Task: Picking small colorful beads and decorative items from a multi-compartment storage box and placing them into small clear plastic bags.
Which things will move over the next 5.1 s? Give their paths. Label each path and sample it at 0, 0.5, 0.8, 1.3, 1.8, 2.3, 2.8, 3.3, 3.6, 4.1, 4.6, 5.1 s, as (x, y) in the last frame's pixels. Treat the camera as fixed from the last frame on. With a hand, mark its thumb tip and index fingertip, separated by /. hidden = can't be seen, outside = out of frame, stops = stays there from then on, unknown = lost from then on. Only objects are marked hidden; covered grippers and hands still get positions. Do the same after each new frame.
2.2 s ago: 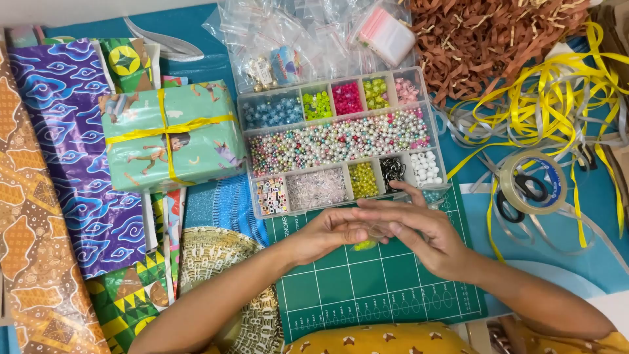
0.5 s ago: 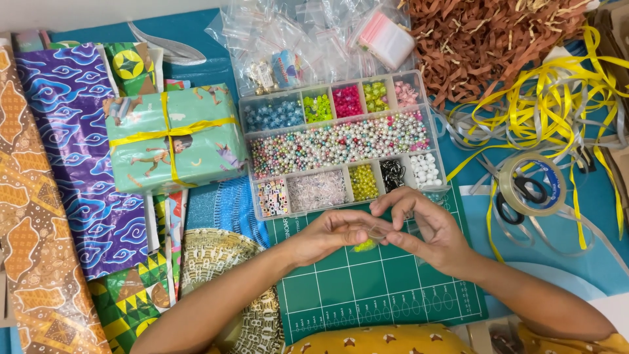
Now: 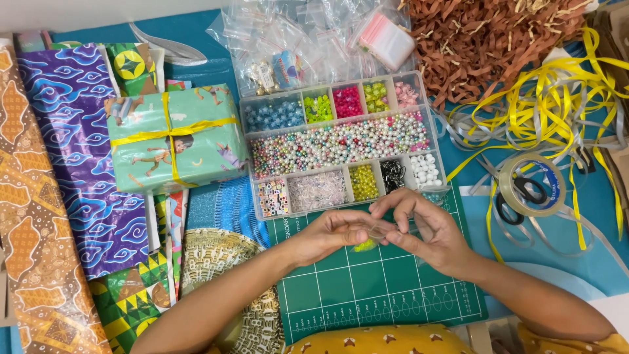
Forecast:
pinch of lime-green beads: hidden hidden hidden hidden hidden hidden hidden hidden (314, 116) (382, 217) (386, 228) (391, 228)
right hand: (390, 236)/(404, 235) (369, 168)/(352, 170) (324, 110)/(317, 114) (312, 112)/(312, 119) (309, 122)/(314, 120) (330, 116)/(317, 125) (321, 120)/(314, 122) (311, 116)/(313, 116) (318, 118)/(314, 112) (385, 218)/(377, 210) (387, 226)/(381, 219) (390, 225)/(384, 218)

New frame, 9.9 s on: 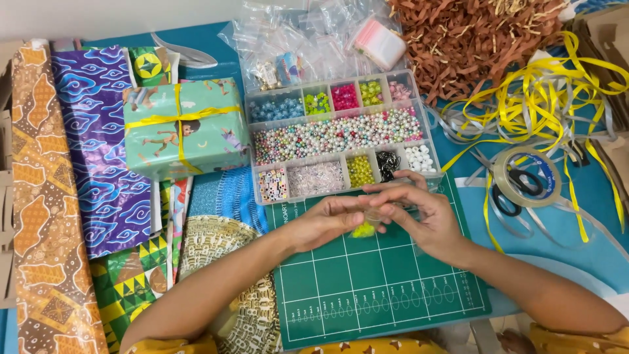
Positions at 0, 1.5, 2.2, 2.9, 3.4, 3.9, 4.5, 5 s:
pinch of lime-green beads: hidden hidden hidden hidden hidden (308, 106) (355, 158) (382, 201)
right hand: (383, 207)/(373, 204) (358, 154)/(345, 125) (323, 110)/(307, 114) (317, 101)/(311, 115) (318, 121)/(311, 116) (310, 111)/(307, 112) (357, 163)/(352, 155) (388, 202)/(382, 192)

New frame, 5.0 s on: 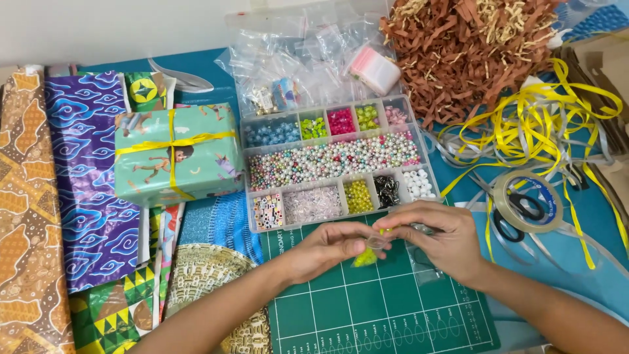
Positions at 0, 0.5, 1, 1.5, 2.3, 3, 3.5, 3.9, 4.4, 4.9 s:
right hand: (389, 231)/(383, 222) (385, 231)/(376, 226) (388, 232)/(376, 226) (388, 232)/(372, 230) (382, 237)/(372, 234) (385, 245)/(377, 240) (381, 246)/(371, 239) (384, 241)/(366, 232) (388, 242)/(366, 227) (391, 240)/(374, 206)

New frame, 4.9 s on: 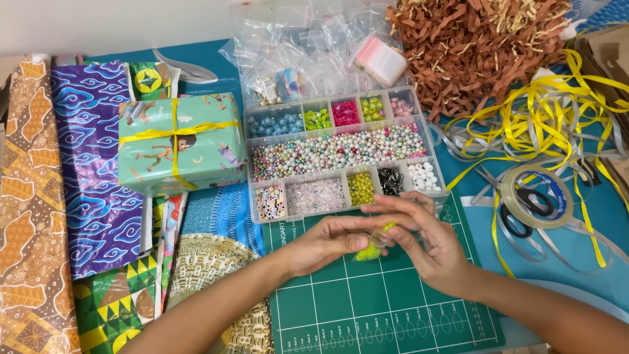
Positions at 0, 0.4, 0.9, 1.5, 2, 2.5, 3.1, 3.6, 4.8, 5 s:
small clear plastic bag of lime-green beads: (371, 249) (370, 249) (370, 249) (369, 251) (367, 253) (364, 256) stops
pinch of lime-green beads: (387, 227) (391, 226) (388, 233) (374, 240) hidden hidden hidden hidden hidden hidden
left hand: (366, 245)/(391, 223) (366, 244)/(393, 222) (367, 245)/(390, 229) (366, 246)/(388, 231) (368, 246)/(391, 236) (364, 247)/(389, 241) stops
right hand: (393, 232)/(376, 197) (393, 233)/(369, 206) (392, 239)/(365, 208) (390, 237)/(362, 206) (364, 177)/(349, 165) (311, 121)/(306, 123) (303, 130)/(306, 131) (330, 123)/(315, 133) (325, 138)/(314, 130) (322, 139)/(312, 129)

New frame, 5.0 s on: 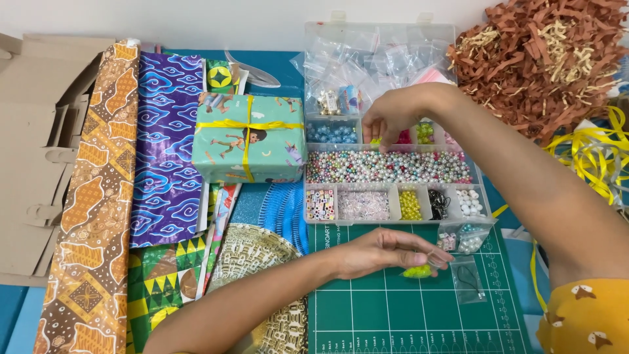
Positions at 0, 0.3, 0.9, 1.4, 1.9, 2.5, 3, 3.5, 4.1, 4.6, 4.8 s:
small clear plastic bag of lime-green beads: (423, 267) (422, 267) (423, 268) (425, 268) (426, 264) (434, 267) stops
pinch of lime-green beads: hidden hidden (375, 141) (371, 139) (404, 166) (461, 249) (441, 256) hidden hidden hidden hidden
right hand: (384, 153)/(372, 142) (371, 145)/(374, 143) (381, 153)/(372, 143) (374, 145)/(371, 140) (404, 168)/(399, 161) (464, 244)/(457, 237) (467, 250)/(452, 247) (467, 250)/(459, 245) (455, 250)/(446, 244) (456, 257)/(447, 244) (455, 256)/(445, 241)

